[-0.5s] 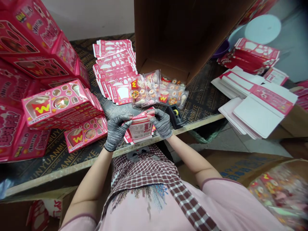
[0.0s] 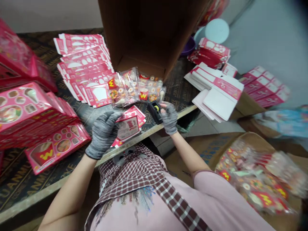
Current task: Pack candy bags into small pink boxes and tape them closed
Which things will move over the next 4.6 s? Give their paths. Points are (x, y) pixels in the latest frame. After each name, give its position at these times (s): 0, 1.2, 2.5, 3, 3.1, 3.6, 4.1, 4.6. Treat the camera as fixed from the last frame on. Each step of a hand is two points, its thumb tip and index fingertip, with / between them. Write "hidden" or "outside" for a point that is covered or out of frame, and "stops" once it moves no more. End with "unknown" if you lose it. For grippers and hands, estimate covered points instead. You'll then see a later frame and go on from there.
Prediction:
small pink candy box: (127, 126) (137, 121) hidden (125, 119) (125, 121) (128, 126) (128, 129) (131, 128)
left hand: (119, 122)/(124, 114) (134, 121)/(138, 115) unknown
right hand: (160, 111)/(157, 107) (167, 117)/(164, 121) unknown

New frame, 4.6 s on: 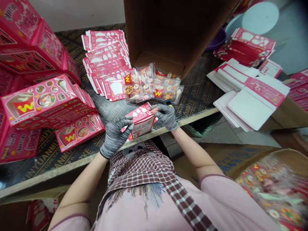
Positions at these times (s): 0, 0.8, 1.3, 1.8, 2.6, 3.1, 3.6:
small pink candy box: (141, 124) (146, 120) (149, 117) (149, 118) (135, 118) (77, 132) (75, 134)
small pink candy box: (139, 112) (139, 112) (139, 112) (139, 112) (139, 112) (131, 124) (131, 121)
left hand: (132, 126)/(132, 125) (137, 118)/(145, 111) (144, 117)/(149, 110) (143, 119)/(147, 111) (127, 121)/(117, 108) (54, 139)/(44, 134) (142, 129)/(136, 113)
right hand: (151, 112)/(151, 115) (175, 117)/(176, 118) (178, 120)/(179, 123) (161, 119)/(152, 119) (143, 123)/(142, 118) (141, 116)/(143, 109) (146, 110)/(147, 103)

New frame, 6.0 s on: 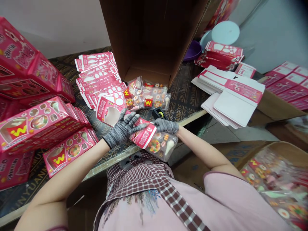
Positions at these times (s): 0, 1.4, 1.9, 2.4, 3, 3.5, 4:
small pink candy box: (126, 122) (129, 122) (126, 130) (126, 135) (122, 138) (137, 128) (137, 128)
left hand: (130, 131)/(143, 125) (126, 139)/(124, 129) unknown

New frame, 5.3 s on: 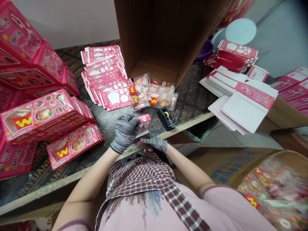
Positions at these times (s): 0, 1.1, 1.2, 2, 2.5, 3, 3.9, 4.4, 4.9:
small pink candy box: (141, 125) (131, 129) (131, 130) (132, 134) (143, 126) (140, 124) (144, 125) (144, 125) (129, 125)
left hand: (141, 121)/(139, 120) (118, 124)/(120, 120) (120, 127)/(118, 123) (123, 135)/(123, 134) (133, 127)/(140, 120) (133, 125)/(138, 118) (135, 130)/(140, 123) (142, 126)/(142, 125) (112, 135)/(100, 124)
right hand: (140, 141)/(139, 145) (140, 113)/(135, 110) (140, 114)/(137, 114) (139, 124)/(137, 124) (176, 120)/(177, 119) (176, 123)/(176, 124) (149, 128)/(141, 131) (149, 129)/(151, 137) (137, 132)/(132, 128)

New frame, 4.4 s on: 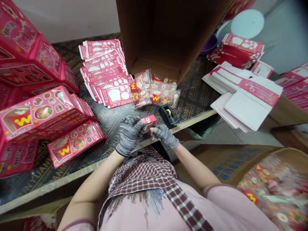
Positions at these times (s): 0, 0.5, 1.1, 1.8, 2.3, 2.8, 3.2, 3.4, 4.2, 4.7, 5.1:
small pink candy box: (147, 123) (131, 124) (71, 145) stops
small pink candy box: hidden hidden (117, 94) (127, 119) (129, 118) (131, 121) (134, 125) (134, 124) (123, 115) (136, 123) (132, 117)
clear candy bag: (141, 89) (141, 89) (141, 89) (143, 107) (147, 92) (147, 92) (147, 92) (147, 92) (157, 100) (169, 140) hidden
bunch of flat pink box blanks: hidden hidden (96, 100) (109, 130) (121, 133) stops
left hand: (145, 124)/(144, 124) (114, 133)/(101, 122) (41, 152)/(26, 149) (130, 121)/(121, 113) (130, 121)/(119, 116) (124, 122)/(119, 117) (132, 125)/(126, 115) (144, 138)/(135, 116) (135, 125)/(124, 103) (140, 130)/(149, 123) (142, 129)/(148, 112)
right hand: (152, 127)/(153, 136) (139, 131)/(133, 126) (121, 112)/(121, 102) (137, 132)/(136, 123) unknown

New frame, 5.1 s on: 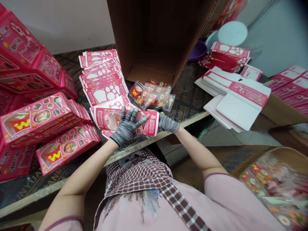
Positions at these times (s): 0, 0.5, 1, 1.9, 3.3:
small pink candy box: (126, 120) (130, 118) (140, 120) (128, 127) (139, 125)
left hand: (137, 131)/(141, 115) (120, 121)/(116, 105) (133, 136)/(130, 129) (117, 119)/(114, 119) (137, 125)/(141, 120)
right hand: (154, 123)/(149, 110) (135, 126)/(133, 119) (141, 102)/(136, 105) (137, 115)/(134, 114) (168, 124)/(169, 124)

